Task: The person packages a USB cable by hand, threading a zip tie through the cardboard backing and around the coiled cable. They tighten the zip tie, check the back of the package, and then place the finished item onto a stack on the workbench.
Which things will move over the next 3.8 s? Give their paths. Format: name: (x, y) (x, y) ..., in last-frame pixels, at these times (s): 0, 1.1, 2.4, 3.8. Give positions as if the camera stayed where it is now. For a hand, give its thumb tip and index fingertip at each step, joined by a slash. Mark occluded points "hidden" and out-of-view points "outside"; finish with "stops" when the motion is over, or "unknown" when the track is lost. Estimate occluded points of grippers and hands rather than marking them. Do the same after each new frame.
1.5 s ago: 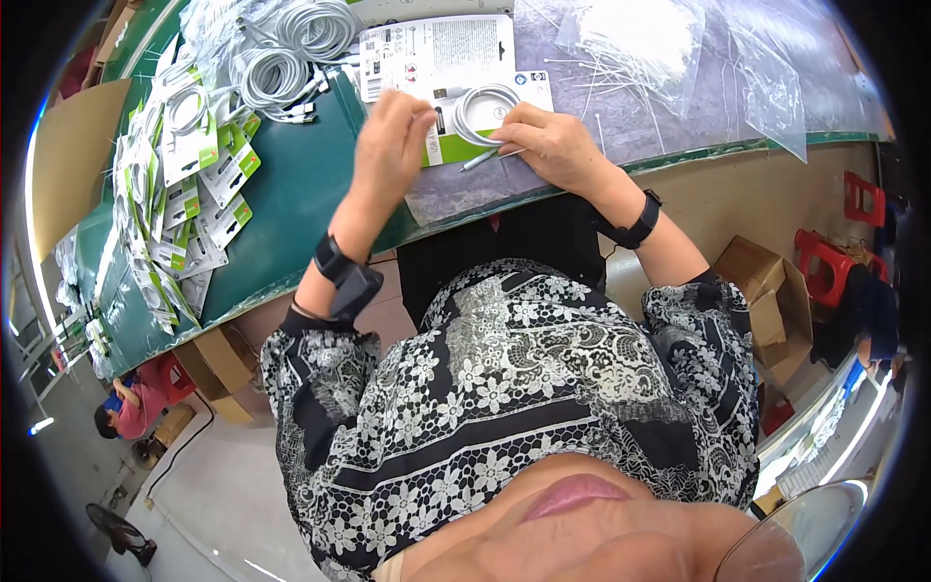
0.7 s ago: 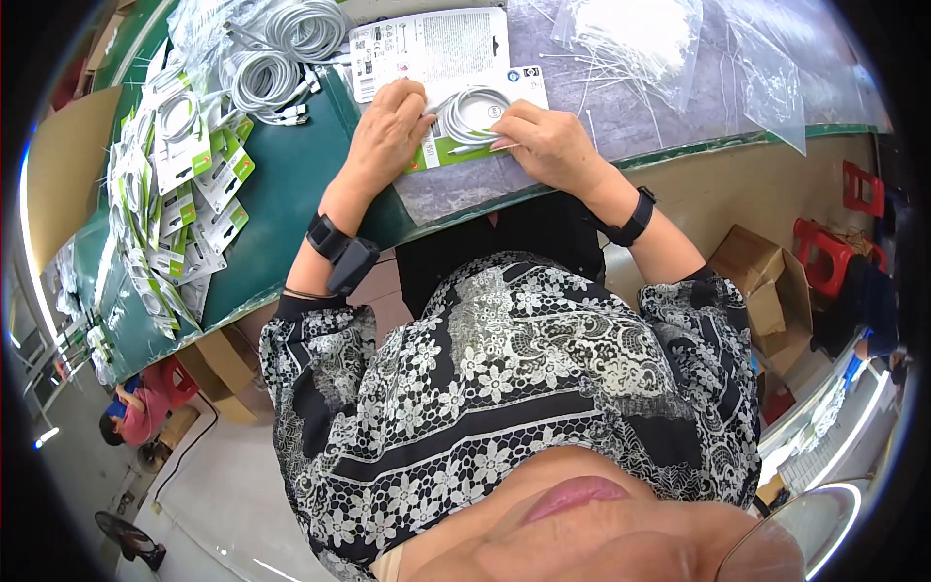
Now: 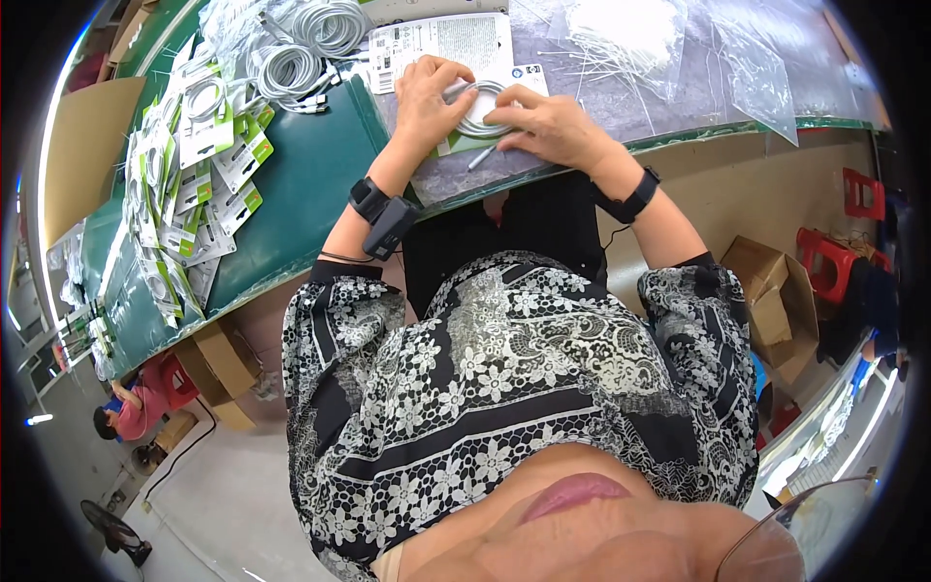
green and white cardboard backing card: (483, 113) (480, 120) (495, 214) hidden
coiled white USB cable: (483, 111) (479, 118) (495, 195) hidden
left hand: (473, 95)/(469, 79) (473, 96)/(477, 85) (489, 169)/(487, 157) (510, 286)/(517, 276)
right hand: (502, 136)/(496, 115) (493, 90)/(498, 88) (505, 162)/(510, 146) (515, 302)/(522, 297)

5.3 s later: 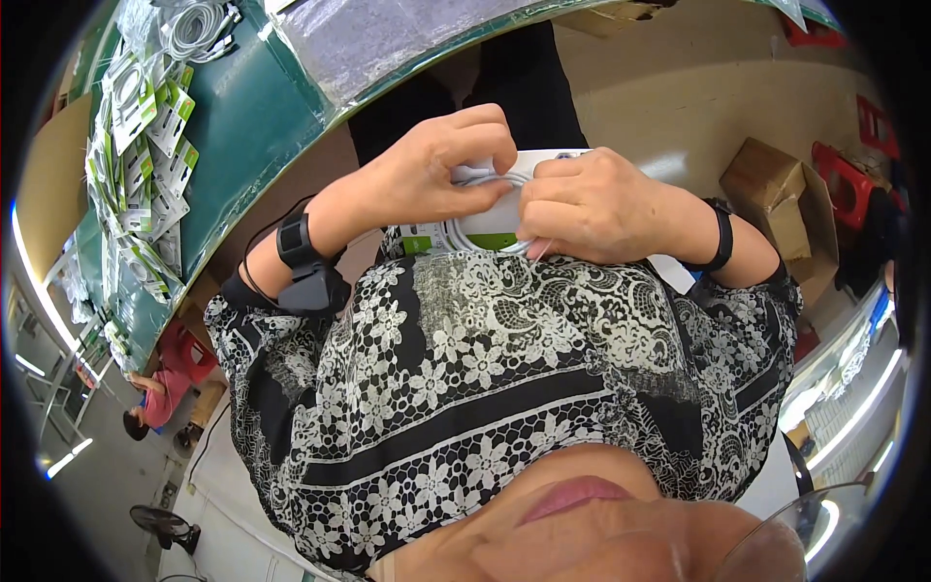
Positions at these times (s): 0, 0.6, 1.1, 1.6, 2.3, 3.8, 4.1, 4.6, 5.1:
green and white cardboard backing card: (487, 211) (494, 168) (481, 7) outside (493, 15) (477, 22) (473, 22) (470, 15) outside
coiled white USB cable: (487, 211) (491, 161) (520, 28) outside (522, 13) (512, 16) (505, 29) (501, 8) outside
white zip tie: hidden hidden (621, 35) (564, 44) (503, 60) hidden hidden (496, 31) hidden
left hand: (497, 183)/(499, 169) (492, 146)/(505, 115) (372, 67)/outside (441, 29)/(467, 7) (475, 51)/(486, 25) (469, 45)/(456, 11) (467, 52)/(460, 19) (456, 45)/(454, 13) (407, 16)/outside
right hand: (539, 251)/(548, 227) (536, 207)/(538, 155) (556, 94)/outside (514, 57)/(507, 8) (512, 53)/(523, 42) (554, 9)/outside (527, 14)/(550, 1) (522, 56)/(511, 31) (603, 16)/outside

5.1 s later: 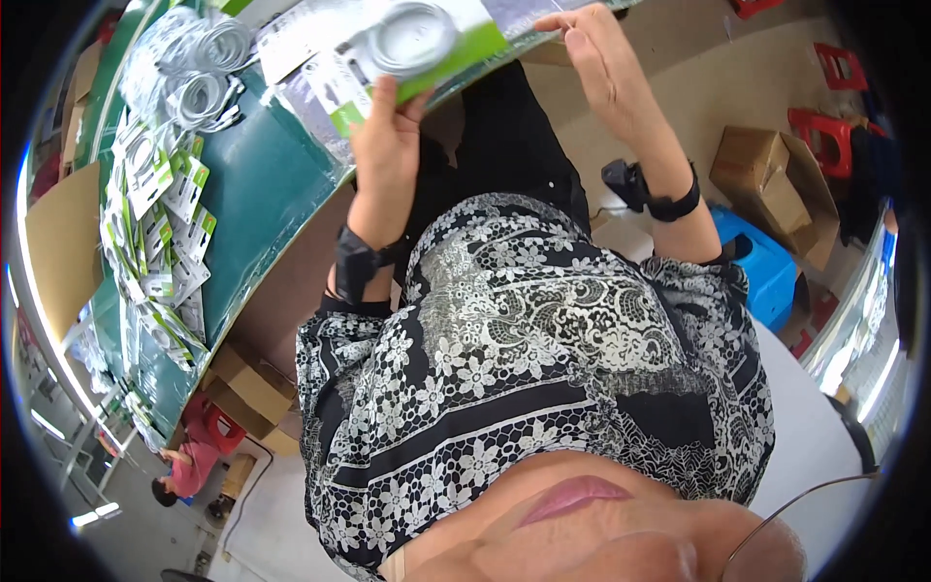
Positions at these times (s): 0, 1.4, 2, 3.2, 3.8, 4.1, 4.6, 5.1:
green and white cardboard backing card: (404, 52) (427, 7) (420, 10) (466, 23) (457, 37) (498, 74) (530, 78) (545, 103)
coiled white USB cable: (410, 38) (414, 6) (403, 8) (447, 19) (477, 28) (516, 90) hidden hidden
white zip tie: hidden (457, 52) (453, 57) hidden (481, 91) outside outside (519, 2)
left hand: (391, 79)/(386, 59) (395, 50)/(418, 48) (392, 55)/(415, 52) (414, 60)/(450, 47) (437, 70)/(440, 51) (476, 90)/(458, 62) (486, 85)/(478, 46) (496, 105)/(491, 60)
right hand: (553, 47)/(534, 28) (489, 54)/(487, 48) (489, 59)/(487, 53) (494, 67)/(486, 46) (507, 89)/(498, 74) (493, 87)/(495, 74) (500, 84)/(500, 53) (507, 110)/(476, 73)

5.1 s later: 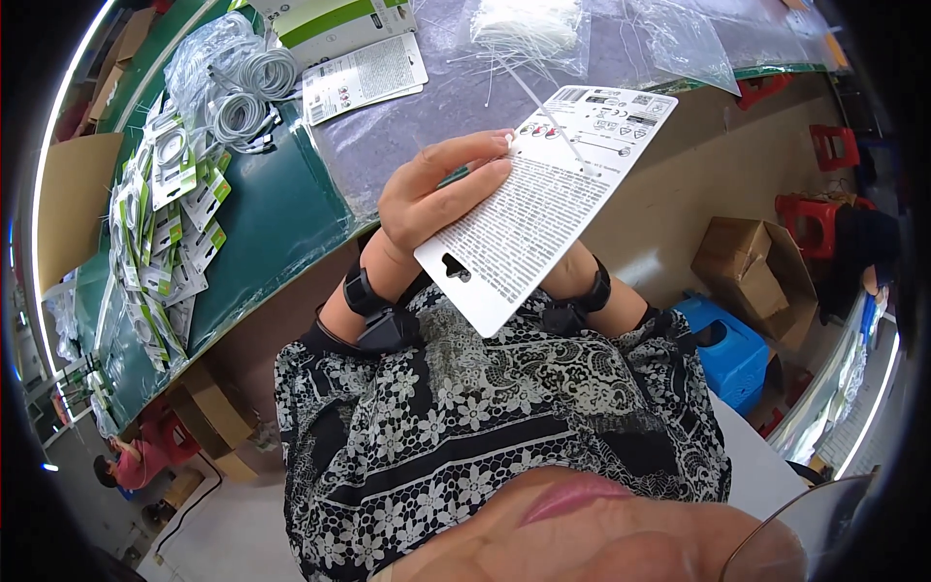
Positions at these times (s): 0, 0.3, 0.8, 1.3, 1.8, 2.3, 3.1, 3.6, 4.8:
green and white cardboard backing card: (545, 201) (558, 207) (543, 178) (471, 125) (519, 166) (529, 187) (500, 122) (491, 117) (474, 123)
coiled white USB cable: hidden hidden hidden (513, 117) (532, 190) (524, 160) (510, 120) (507, 113) (495, 124)
white zip tie: (540, 106) (567, 123) (548, 99) (517, 162) (483, 82) (493, 89) (499, 169) (505, 146) hidden
left hand: (506, 199)/(510, 163) (510, 195)/(521, 168) (513, 182)/(518, 156) (483, 159)/(476, 135) (496, 177)/(492, 149) (504, 194)/(505, 165) (459, 156)/(479, 138) (462, 146)/(482, 134) (491, 151)/(484, 131)
right hand: (513, 202)/(493, 163) (509, 226)/(486, 191) (570, 175)/(549, 148) (535, 152)/(535, 140) (535, 160)/(537, 148) (541, 177)/(545, 164) (517, 155)/(522, 122) (517, 165)/(508, 148) (524, 113)/(553, 76)

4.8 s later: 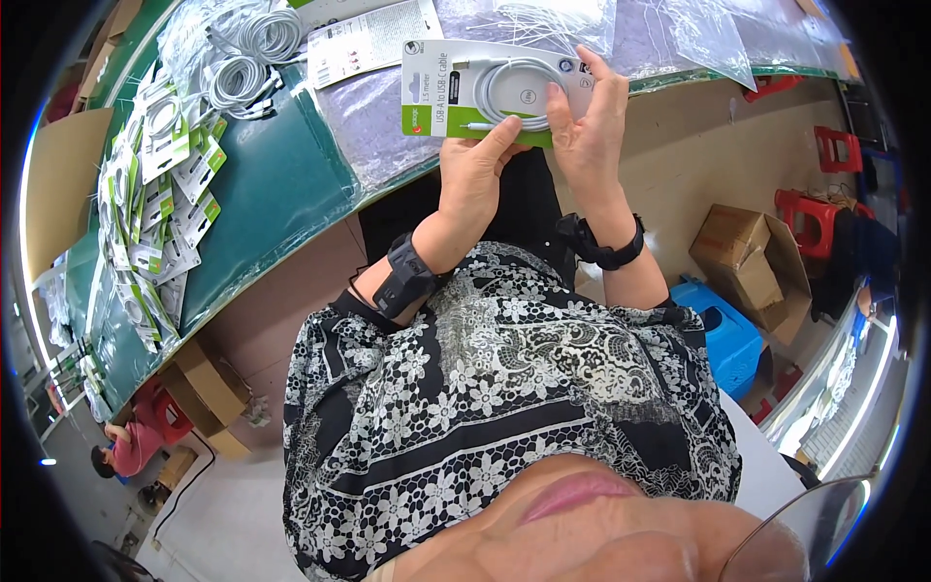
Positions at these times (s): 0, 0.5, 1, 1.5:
green and white cardboard backing card: (498, 92) (510, 117) (533, 136) (501, 108)
coiled white USB cable: (521, 95) (537, 137) (561, 160) (517, 111)
left hand: (514, 122)/(507, 101) (519, 144)/(516, 124) (529, 160)/(531, 140) (491, 127)/(498, 114)
right hand: (553, 86)/(585, 52) (530, 123)/(509, 105) (539, 151)/(526, 142) (564, 110)/(563, 74)

